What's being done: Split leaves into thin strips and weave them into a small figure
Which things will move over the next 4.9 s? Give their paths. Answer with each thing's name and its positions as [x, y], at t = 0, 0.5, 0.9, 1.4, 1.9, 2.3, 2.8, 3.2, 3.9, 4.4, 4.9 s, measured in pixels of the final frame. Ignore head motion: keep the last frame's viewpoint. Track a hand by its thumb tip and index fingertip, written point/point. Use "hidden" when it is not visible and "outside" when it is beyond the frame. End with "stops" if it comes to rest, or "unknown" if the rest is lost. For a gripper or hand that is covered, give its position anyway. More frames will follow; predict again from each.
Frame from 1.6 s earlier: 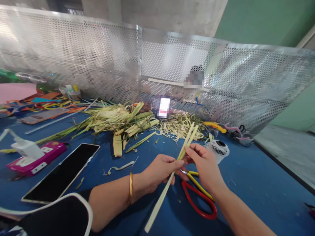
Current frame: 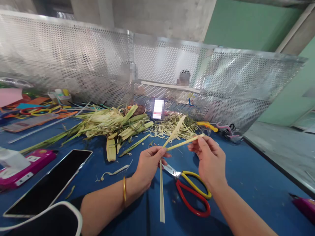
split pale green leaf strip: [162, 151] [160, 149] [160, 150] [161, 153] [163, 157] [162, 155] [166, 157] [171, 159] [164, 156] [163, 156] [165, 160]
left hand: [168, 149]/[169, 153] [165, 147]/[166, 149] [166, 147]/[166, 151] [166, 150]/[165, 156] [166, 154]/[165, 158] [167, 151]/[166, 157] [167, 151]/[174, 156] [174, 157]/[178, 161] [172, 153]/[171, 158] [170, 151]/[170, 159] [173, 154]/[171, 162]
right hand: [198, 137]/[195, 139] [198, 138]/[195, 134] [197, 138]/[197, 137] [195, 138]/[194, 138] [196, 138]/[194, 139] [187, 143]/[188, 136] [177, 152]/[175, 149] [176, 151]/[177, 154] [187, 143]/[184, 140] [187, 143]/[182, 140] [188, 144]/[188, 142]

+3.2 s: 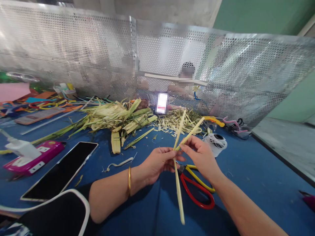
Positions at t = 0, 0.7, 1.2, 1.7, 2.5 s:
split pale green leaf strip: [175, 153] [169, 150] [167, 149] [169, 154] [170, 158]
left hand: [178, 151]/[182, 154] [176, 146]/[175, 152] [175, 145]/[174, 152] [177, 148]/[176, 155] [178, 151]/[177, 160]
right hand: [180, 145]/[181, 148] [193, 137]/[189, 133] [193, 137]/[188, 134] [194, 138]/[193, 136] [195, 139]/[194, 133]

